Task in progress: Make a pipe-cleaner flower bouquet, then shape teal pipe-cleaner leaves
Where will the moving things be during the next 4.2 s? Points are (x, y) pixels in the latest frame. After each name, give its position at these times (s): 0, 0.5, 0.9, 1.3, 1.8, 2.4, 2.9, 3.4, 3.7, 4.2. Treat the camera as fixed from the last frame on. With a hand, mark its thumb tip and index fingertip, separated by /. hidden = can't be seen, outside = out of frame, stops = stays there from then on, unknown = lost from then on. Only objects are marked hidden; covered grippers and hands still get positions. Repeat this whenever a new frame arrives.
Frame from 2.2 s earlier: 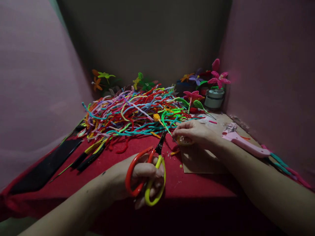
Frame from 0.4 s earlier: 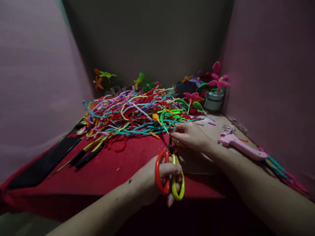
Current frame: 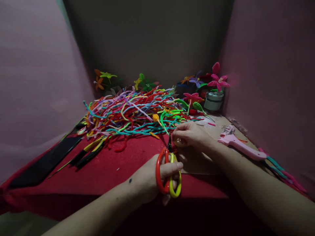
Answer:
scissors with red and yellow handles: (169, 166) (142, 151) (124, 148) stops
yellow tape roll: (181, 142) (183, 140) (182, 141) (181, 142) (179, 137) (185, 128) hidden hidden hidden hidden
orange pipe-cleaner bud with green leaf: (160, 123) (160, 123) (160, 123) (161, 120) (163, 122) (163, 123) (161, 123) (163, 119) (162, 116) (162, 108)
left hand: (182, 166)/(180, 183) (142, 156)/(135, 159) (152, 136)/(154, 130) (168, 135)/(170, 136) (170, 131)/(167, 140) (178, 137)/(175, 143) (170, 129)/(162, 137) (169, 128)/(166, 132) (169, 127)/(164, 131) (170, 128)/(171, 130)
right hand: (175, 136)/(177, 141) (175, 133)/(175, 137) (173, 133)/(174, 138) (174, 134)/(174, 140) (173, 130)/(173, 136) (180, 121)/(180, 124) (186, 122)/(182, 124) (173, 129)/(177, 139) (168, 138)/(172, 143) (170, 139)/(174, 141)

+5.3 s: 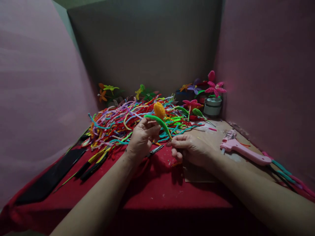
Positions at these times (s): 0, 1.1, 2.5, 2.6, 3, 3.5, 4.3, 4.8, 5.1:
orange pipe-cleaner bud with green leaf: (160, 118) (168, 121) (183, 113) (184, 112) (186, 110) (185, 112) (161, 111) (171, 116) (173, 116)
left hand: (162, 128)/(157, 122) (172, 138)/(174, 132) (159, 134)/(157, 130) (159, 130)/(156, 131) (159, 129)/(157, 134) (161, 128)/(159, 127) (178, 128)/(179, 134) (178, 142)/(175, 143) (177, 141)/(176, 143)
right hand: (171, 143)/(172, 147) (171, 135)/(173, 151) (181, 125)/(178, 134) (181, 125)/(178, 133) (183, 122)/(179, 132) (184, 121)/(181, 131) (177, 123)/(174, 121) (200, 117)/(200, 116) (207, 113)/(209, 112)

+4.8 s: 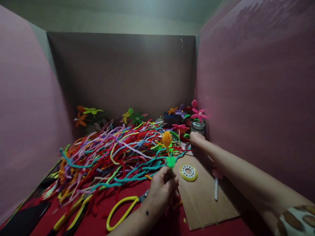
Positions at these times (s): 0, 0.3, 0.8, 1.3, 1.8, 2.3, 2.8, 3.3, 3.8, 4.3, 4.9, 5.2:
orange pipe-cleaner bud with green leaf: (168, 148) (169, 148) (163, 145) (153, 144) (150, 137) (152, 140) (151, 143) (156, 141) (151, 143) (151, 145) (146, 147) (147, 144)
open orange pipe-cleaner flower with green leaf: hidden hidden hidden (183, 112) (169, 133) (169, 140) (170, 142) (172, 145) (168, 146) (169, 147) (178, 139) (172, 142)
pink pipe-cleaner flower with green leaf: (180, 128) (180, 128) (179, 122) (167, 148) stops
left hand: (178, 179)/(175, 180) (176, 178)/(175, 180) (173, 171)/(172, 177) (167, 165)/(169, 171) (164, 160)/(163, 161) (168, 163)/(168, 167) (171, 165)/(170, 169) (170, 166)/(169, 174) (171, 168)/(170, 173) (171, 168)/(167, 174) (160, 166)/(155, 177) (167, 161)/(167, 161)
right hand: (190, 141)/(190, 139) (196, 137)/(197, 135) (193, 134)/(191, 135) (185, 124)/(186, 125) (169, 158)/(169, 162) (170, 163)/(167, 167) (169, 166)/(167, 167) (168, 169)/(169, 176) (168, 171)/(168, 177) (167, 173)/(169, 177) (175, 163)/(175, 166) (172, 165)/(172, 175)

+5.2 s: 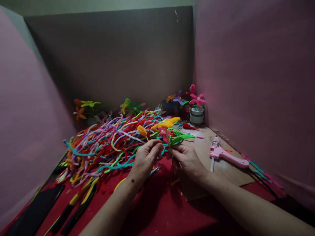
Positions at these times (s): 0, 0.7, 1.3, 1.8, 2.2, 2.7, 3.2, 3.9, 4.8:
open orange pipe-cleaner flower with green leaf: (167, 127) (159, 137) (168, 132) (169, 128) (205, 108) (224, 110) (177, 117) (183, 118) (204, 121)
pink pipe-cleaner flower with green leaf: (164, 134) (164, 134) (164, 134) (164, 134) (165, 132) (163, 119) (156, 114) (160, 118) (154, 124)
left hand: (162, 145)/(164, 146) (164, 148)/(163, 159) (171, 143)/(167, 153) (174, 140)/(170, 149) (168, 134)/(168, 134) (165, 126)/(167, 125) (164, 122)/(166, 120) (171, 134)/(171, 131) (177, 136)/(172, 138)
right hand: (168, 149)/(168, 157) (170, 167)/(166, 170) (171, 161)/(165, 166) (170, 156)/(164, 164) (196, 127)/(192, 132) (201, 122)/(194, 125) (180, 135)/(179, 143) (180, 140)/(182, 146) (180, 144)/(182, 154)

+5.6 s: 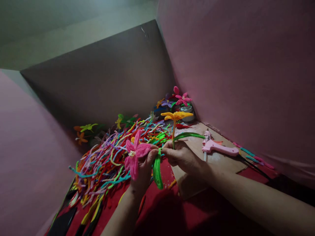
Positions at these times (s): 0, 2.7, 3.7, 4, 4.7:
orange pipe-cleaner bud with green leaf: hidden hidden (125, 144) (133, 151) (158, 142)
open orange pipe-cleaner flower with green leaf: (176, 120) (160, 123) (174, 116) (168, 122) (162, 124)
pink pipe-cleaner flower with green leaf: (135, 154) (146, 139) (156, 123) (148, 132) (143, 139)
left hand: (155, 150)/(159, 151) (147, 155)/(149, 150) (137, 153)/(137, 157) (152, 162)/(152, 160) (166, 152)/(163, 158)
right hand: (162, 150)/(164, 155) (162, 152)/(164, 159) (168, 140)/(167, 143) (163, 146)/(166, 154) (162, 150)/(167, 157)

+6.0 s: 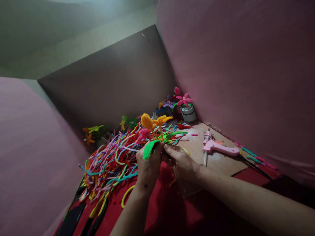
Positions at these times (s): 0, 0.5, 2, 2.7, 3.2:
pink pipe-cleaner flower with green leaf: (143, 135) (143, 136) (137, 143) (139, 137) (136, 143)
left hand: (161, 144)/(164, 154) (163, 143)/(163, 149) (162, 150)/(162, 161) (161, 152)/(162, 163) (161, 156)/(163, 166)
right hand: (164, 145)/(167, 158) (163, 148)/(167, 155) (159, 157)/(162, 161) stops

